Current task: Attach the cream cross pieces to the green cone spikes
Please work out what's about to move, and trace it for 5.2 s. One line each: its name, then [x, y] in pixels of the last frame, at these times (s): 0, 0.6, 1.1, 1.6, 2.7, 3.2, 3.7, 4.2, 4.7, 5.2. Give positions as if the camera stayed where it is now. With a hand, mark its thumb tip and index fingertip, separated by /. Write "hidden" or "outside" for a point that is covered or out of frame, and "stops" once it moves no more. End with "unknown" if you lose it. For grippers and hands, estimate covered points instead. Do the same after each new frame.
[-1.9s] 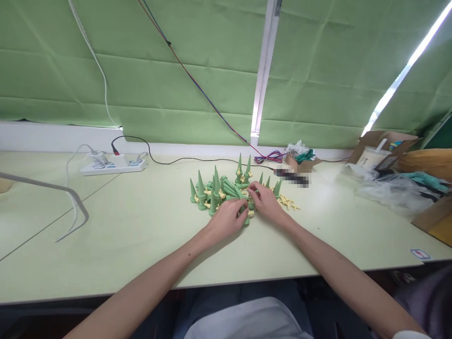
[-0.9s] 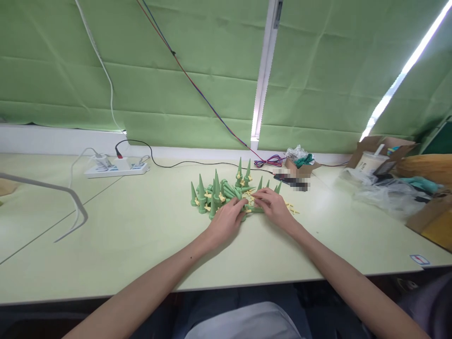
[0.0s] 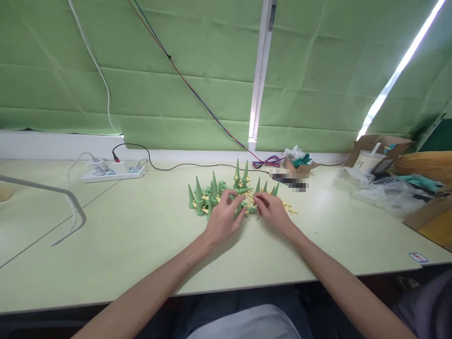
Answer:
cream cross piece: [251, 197] [250, 201] [248, 202] [247, 205] [251, 200] [252, 200] [250, 202] [250, 204] [248, 208] [249, 209]
left hand: [244, 208]/[247, 201] [246, 208]/[247, 213] [245, 209]/[246, 214] [243, 206]/[243, 212] [243, 211]/[237, 218] [240, 202]/[238, 208] [240, 202]/[240, 205] [240, 201]/[240, 205] [244, 204]/[243, 210] [245, 207]/[245, 210]
right hand: [255, 198]/[254, 205] [254, 200]/[251, 206] [251, 204]/[248, 208] [248, 208]/[247, 208] [253, 202]/[252, 205] [254, 200]/[252, 203] [252, 203]/[250, 205] [250, 205]/[249, 204] [249, 209]/[247, 208] [249, 209]/[246, 209]

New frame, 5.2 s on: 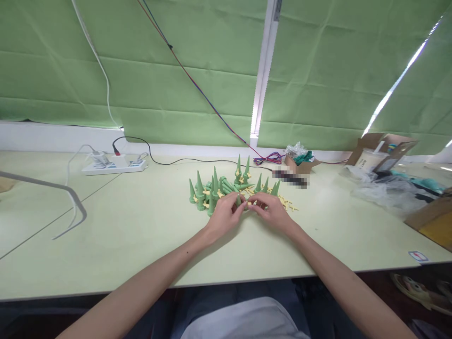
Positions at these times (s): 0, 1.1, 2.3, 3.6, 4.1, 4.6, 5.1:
right hand: [249, 205]/[247, 205] [249, 205]/[253, 215] [249, 206]/[255, 218] [248, 207]/[245, 207] [248, 206]/[248, 211] stops

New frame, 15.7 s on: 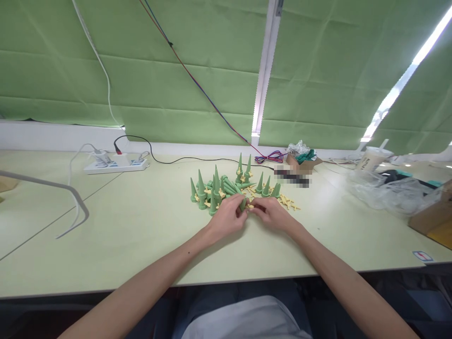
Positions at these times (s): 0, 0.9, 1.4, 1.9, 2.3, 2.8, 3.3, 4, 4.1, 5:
left hand: [245, 211]/[248, 210] [249, 205]/[251, 207] [245, 210]/[253, 208] [247, 207]/[257, 205] [247, 207]/[258, 204] [246, 207]/[256, 206] [249, 209]/[256, 207] [251, 210]/[255, 208] [251, 208]/[254, 205] [251, 203]/[250, 216]

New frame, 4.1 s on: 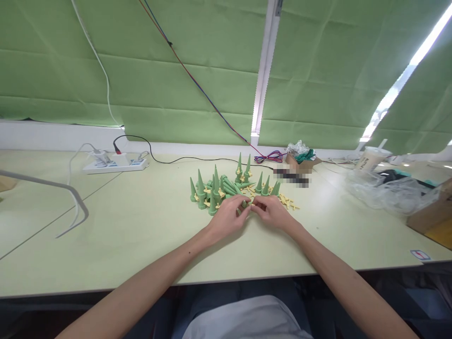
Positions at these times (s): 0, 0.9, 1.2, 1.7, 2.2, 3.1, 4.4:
green cone spike: [245, 204] [248, 203] [250, 201] [254, 202] [255, 201] [227, 172] [229, 176]
left hand: [250, 207]/[253, 205] [251, 202]/[250, 215] [249, 201]/[254, 196] [255, 211]/[257, 213] [257, 221]/[247, 230] [258, 224]/[248, 235] [256, 225]/[247, 234]
right hand: [251, 206]/[257, 213] [249, 211]/[255, 216] [252, 206]/[256, 212] [253, 204]/[257, 207] [255, 196]/[263, 205] [228, 164]/[226, 167] [229, 162]/[225, 164]

